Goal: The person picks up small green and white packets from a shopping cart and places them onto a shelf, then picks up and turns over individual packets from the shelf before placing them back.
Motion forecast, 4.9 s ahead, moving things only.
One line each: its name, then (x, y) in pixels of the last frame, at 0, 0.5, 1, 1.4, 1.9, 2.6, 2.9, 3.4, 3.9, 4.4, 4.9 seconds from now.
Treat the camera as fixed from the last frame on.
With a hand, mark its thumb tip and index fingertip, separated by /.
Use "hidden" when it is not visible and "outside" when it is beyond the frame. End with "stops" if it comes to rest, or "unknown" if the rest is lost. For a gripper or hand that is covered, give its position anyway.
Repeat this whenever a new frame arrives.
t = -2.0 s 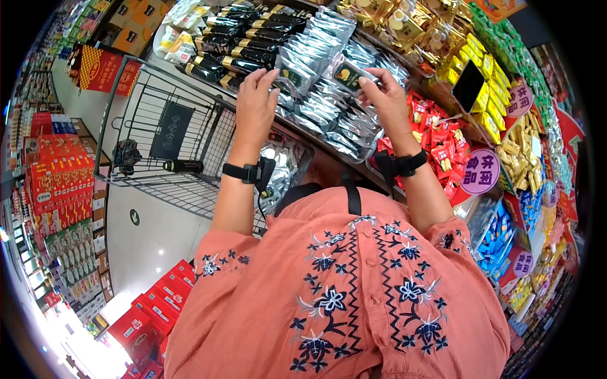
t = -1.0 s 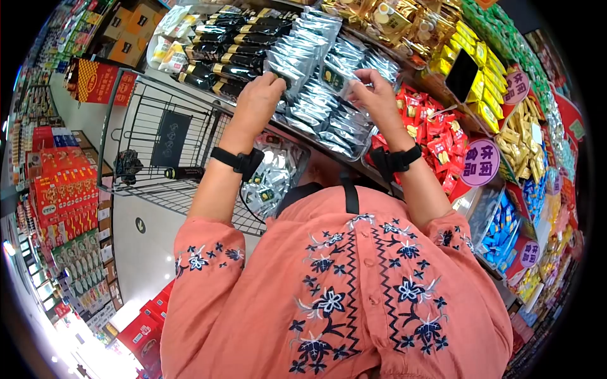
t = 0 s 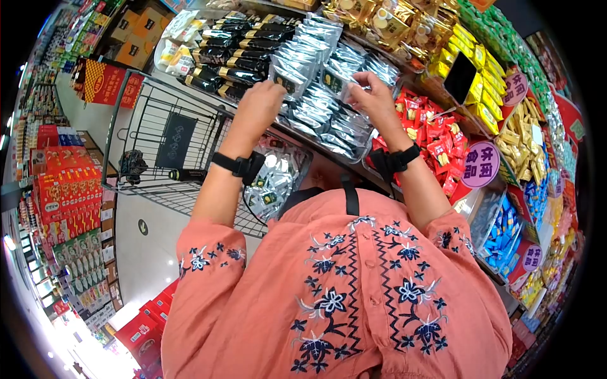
silver packet with green label: (334, 81) (334, 81) (333, 72) (302, 79) (284, 93) (279, 90) (279, 89) (273, 89) stops
left hand: (281, 97)/(283, 91) (275, 121)/(269, 102) (281, 114)/(277, 95) (273, 98)/(267, 86) (276, 96)/(261, 79) (274, 94)/(255, 75) (287, 102)/(263, 75) (239, 132)/(236, 132) (273, 176)/(267, 178) (273, 177)/(267, 178) (282, 172)/(275, 172)
right hand: (351, 84)/(351, 80) (341, 86)/(348, 77) (347, 77)/(351, 73) (317, 82)/(319, 74) (298, 95)/(304, 82) (299, 94)/(304, 82) (298, 93)/(297, 78) (324, 103)/(326, 108) (318, 117)/(320, 121) (323, 120)/(324, 122) (330, 125)/(330, 126)

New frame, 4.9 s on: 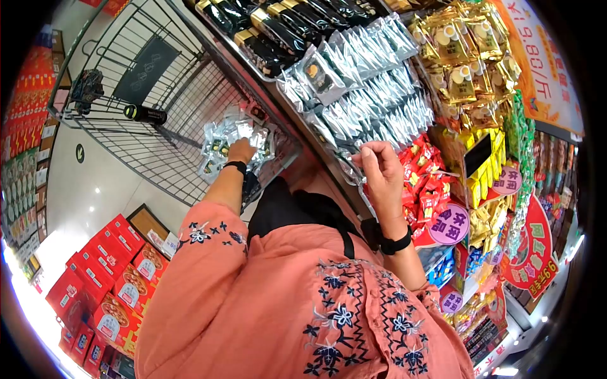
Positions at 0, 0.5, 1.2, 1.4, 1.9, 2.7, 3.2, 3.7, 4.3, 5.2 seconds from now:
silver packet with green label: hidden (245, 130) (335, 158) (365, 163) (363, 128) (327, 124) (329, 126) (323, 78) (310, 83) (310, 80)
left hand: (256, 148)/(246, 144) (252, 144)/(247, 146) (326, 184)/(318, 184) (363, 202)/(358, 195) (330, 129)/(326, 111) (326, 109)/(323, 100) (316, 143)/(314, 133) (300, 60)/(302, 61) (296, 64)/(296, 56) (312, 91)/(299, 46)
right hand: (365, 151)/(363, 150) (369, 153)/(366, 152) (356, 184)/(344, 157) (367, 186)/(349, 168) (372, 139)/(364, 130) (338, 131)/(341, 114) (352, 121)/(353, 117) (344, 107)/(346, 106) (326, 107)/(329, 112) (326, 107)/(334, 109)

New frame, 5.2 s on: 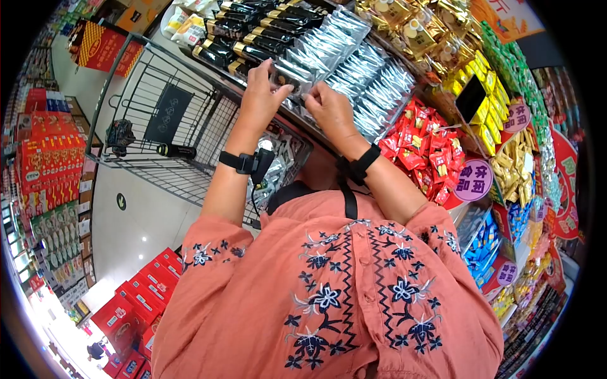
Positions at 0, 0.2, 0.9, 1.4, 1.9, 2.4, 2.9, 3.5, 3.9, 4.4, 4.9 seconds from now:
left hand: (290, 88)/(269, 59) (289, 88)/(263, 60) (301, 91)/(272, 58) (296, 94)/(271, 63) (292, 96)/(263, 69) (287, 102)/(283, 92) (289, 100)/(289, 92) (293, 86)/(286, 86) (295, 83)/(284, 88) (290, 91)/(282, 89) (293, 103)/(293, 93)
right hand: (305, 97)/(313, 97) (305, 99)/(315, 100) (306, 98)/(310, 96) (305, 97)/(309, 98) (316, 100)/(318, 95) (337, 107)/(333, 96) (314, 103)/(313, 95) (305, 98)/(310, 97) stops

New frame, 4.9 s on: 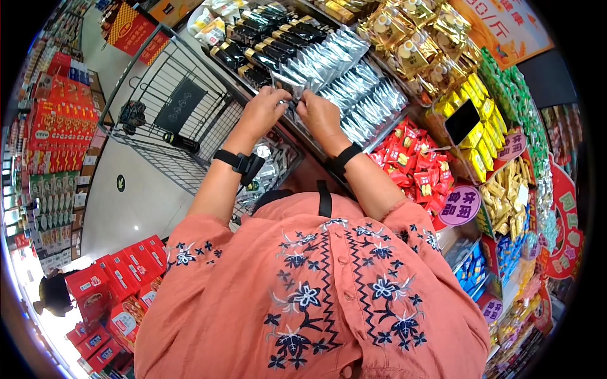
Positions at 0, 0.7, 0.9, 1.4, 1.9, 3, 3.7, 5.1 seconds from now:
left hand: (286, 106)/(287, 97) (283, 101)/(281, 94) (275, 89)/(272, 76) (283, 96)/(280, 75) (270, 97)/(267, 88) (241, 168)/(239, 168) (249, 185)/(247, 187) (382, 83)/(377, 77)
right hand: (301, 102)/(305, 102) (301, 102)/(304, 104) (301, 102)/(304, 104) (301, 104)/(304, 104) (301, 109)/(303, 108) (274, 165)/(274, 157) (275, 168)/(277, 164) (415, 105)/(403, 107)

